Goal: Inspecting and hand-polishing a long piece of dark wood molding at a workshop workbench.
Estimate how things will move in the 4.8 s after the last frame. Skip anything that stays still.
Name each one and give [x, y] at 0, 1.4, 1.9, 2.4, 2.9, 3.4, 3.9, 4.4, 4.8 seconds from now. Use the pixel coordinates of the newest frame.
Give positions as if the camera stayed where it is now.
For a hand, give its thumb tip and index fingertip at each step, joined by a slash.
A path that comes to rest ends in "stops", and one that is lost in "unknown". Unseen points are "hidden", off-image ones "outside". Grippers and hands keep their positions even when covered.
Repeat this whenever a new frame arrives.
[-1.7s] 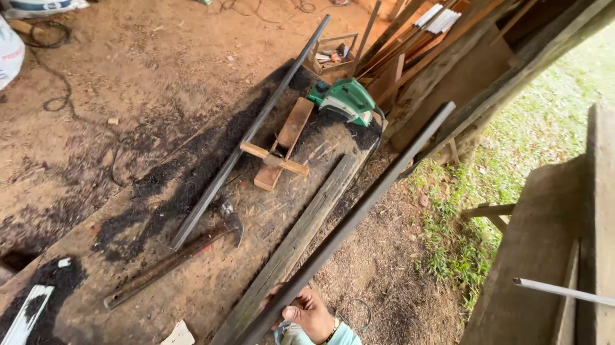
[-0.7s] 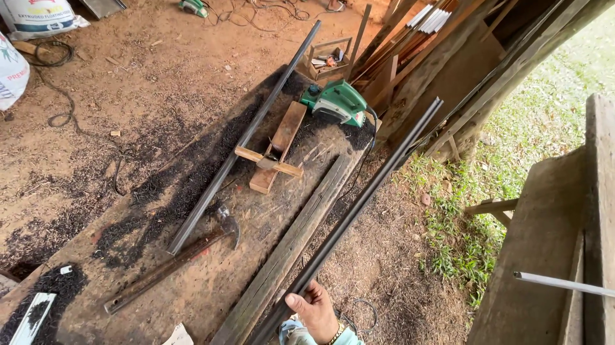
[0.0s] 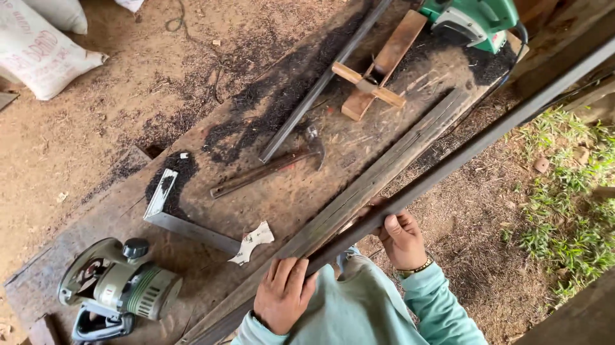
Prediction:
long dark wood molding: [404, 198] [363, 196] [353, 189] [365, 194] [378, 207] [386, 203] [384, 208] [383, 205] [355, 210]
left hand: [315, 275]/[304, 258] [295, 293]/[297, 281] [293, 297]/[296, 288] [294, 300]/[289, 292] [293, 304]/[286, 290] [298, 294]/[290, 280] [299, 288]/[291, 274] [295, 284]/[286, 268] [292, 275]/[284, 260]
right hand: [392, 218]/[375, 203] [344, 232]/[348, 208] [332, 236]/[342, 221] [338, 243]/[342, 220] [352, 252]/[350, 227] [358, 244]/[356, 222] [365, 235]/[355, 213] [359, 235]/[354, 214] [354, 209]/[353, 210]

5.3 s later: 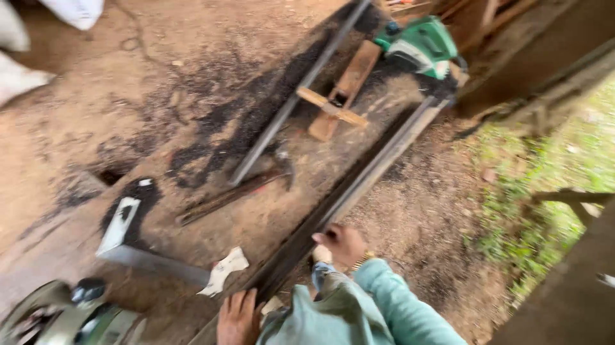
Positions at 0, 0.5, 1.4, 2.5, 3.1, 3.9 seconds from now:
long dark wood molding: [312, 235] [321, 231] [327, 229] [327, 233] [342, 232] [355, 232]
small pale piece of sandpaper: [225, 270] [241, 266] [238, 344] outside outside hidden
left hand: [263, 305]/[253, 289] [241, 278]/[231, 257] [250, 335]/[244, 333] outside outside outside
right hand: [317, 238]/[328, 239] [320, 262]/[314, 238] [328, 246]/[325, 221] [338, 245]/[335, 222] [349, 238]/[352, 220] [364, 232]/[368, 216]

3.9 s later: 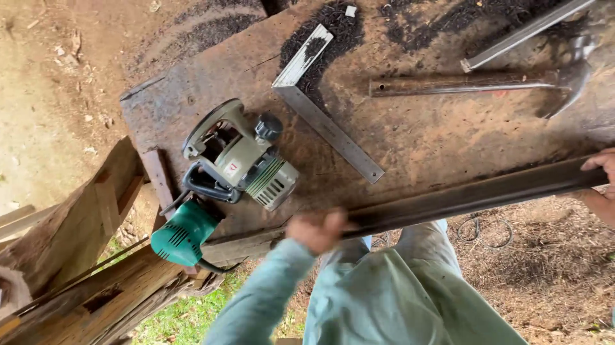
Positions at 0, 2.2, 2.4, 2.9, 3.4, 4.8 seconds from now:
small pale piece of sandpaper: hidden [301, 234] [309, 233] [330, 231] [352, 229] [351, 228]
left hand: [352, 228]/[351, 220] [323, 224]/[309, 222] [410, 208]/[403, 207] [443, 198]/[435, 202] [347, 234]/[341, 224] [370, 236]/[372, 223]
right hand: [564, 187]/[592, 173] [568, 192]/[595, 176] [558, 191]/[588, 176] [560, 192]/[578, 167] [557, 190]/[577, 171] [566, 188]/[590, 176]

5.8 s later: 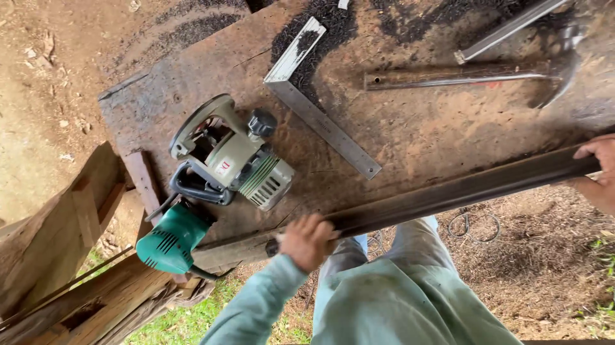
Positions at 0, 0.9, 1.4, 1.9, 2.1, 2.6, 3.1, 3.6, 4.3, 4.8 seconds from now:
long dark wood molding: [548, 170] [549, 169] [551, 165] [549, 169] [553, 172] [559, 161] [568, 157] [565, 161] [558, 164] [554, 170]
small pale piece of sandpaper: [307, 237] [345, 204] [355, 233] [286, 258] [335, 223] [357, 207] [413, 189] [427, 181] hidden hidden
left hand: [331, 238]/[326, 230] [386, 207]/[383, 201] [360, 225]/[356, 223] [292, 241]/[286, 244] [386, 228]/[381, 218] [411, 211]/[410, 202] [474, 193]/[464, 185] [487, 187]/[475, 179] [463, 202]/[451, 195] [462, 203]/[451, 200]
right hand: [559, 179]/[588, 163] [559, 183]/[574, 158] [565, 175]/[578, 153] [555, 178]/[582, 162] [556, 184]/[583, 166] [568, 176]/[585, 160] [569, 173]/[588, 145] [575, 178]/[591, 148] [570, 178]/[587, 145] [570, 180]/[587, 145]

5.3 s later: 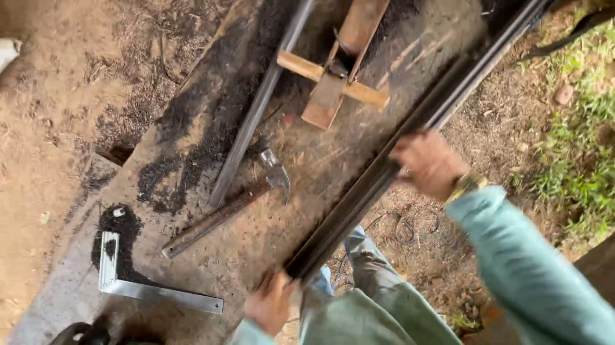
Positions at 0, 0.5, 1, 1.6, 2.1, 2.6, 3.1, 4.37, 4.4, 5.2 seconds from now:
long dark wood molding: [332, 235] [352, 215] [358, 201] [349, 216] [394, 181] [406, 168] [398, 173] [412, 173] [413, 169] [440, 142]
small pale piece of sandpaper: hidden hidden hidden hidden hidden hidden hidden [411, 148] [415, 141] [448, 124]
left hand: [295, 288]/[285, 287] [332, 242]/[323, 240] [351, 217]/[338, 219] [327, 240]/[319, 242] [367, 211]/[358, 216] [382, 194]/[377, 197] [403, 180]/[391, 186] [447, 130]/[437, 129] [458, 117]/[447, 116] [457, 122]/[446, 120]
right hand: [394, 190]/[394, 158] [414, 154]/[411, 120] [416, 150]/[413, 117] [418, 155]/[414, 121] [486, 88]/[480, 53] [486, 81]/[488, 47] [468, 110]/[457, 96] [494, 84]/[493, 58] [496, 83]/[494, 57] [518, 63]/[513, 40]

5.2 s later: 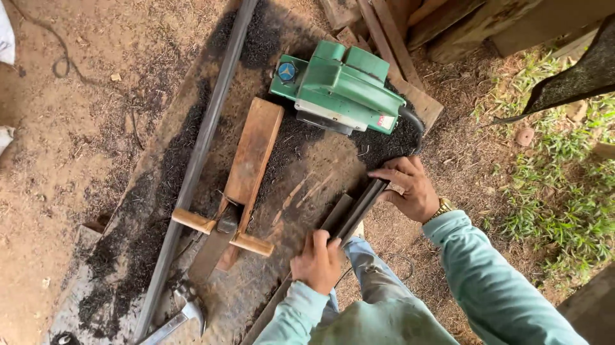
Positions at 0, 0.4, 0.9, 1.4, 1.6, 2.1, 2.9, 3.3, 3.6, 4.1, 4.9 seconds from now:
long dark wood molding: [288, 302] [301, 300] [310, 289] [317, 286] [320, 283] [320, 284] [311, 290] [309, 294] [310, 284] [299, 292] outside
small pale piece of sandpaper: [321, 254] [336, 246] [361, 225] [353, 236] [346, 247] [350, 245] [350, 243] [350, 242] [373, 202] [373, 206] [290, 306]
left hand: [332, 249]/[321, 247] [336, 246]/[329, 249] [358, 243]/[355, 224] [343, 254]/[348, 230] [331, 264]/[339, 242] [331, 267]/[342, 239] [329, 273]/[339, 238] [335, 265]/[345, 226] [359, 234]/[365, 200] [350, 240]/[361, 203] [274, 334]/[284, 303]
right hand: [377, 198]/[373, 175] [381, 198]/[376, 181] [382, 198]/[376, 180] [383, 200]/[379, 181] [382, 200]/[379, 181] [383, 202]/[378, 183] [385, 196]/[378, 182] [384, 194]/[376, 180] [385, 193]/[377, 179] [382, 195]/[373, 183] [379, 186]/[368, 174]

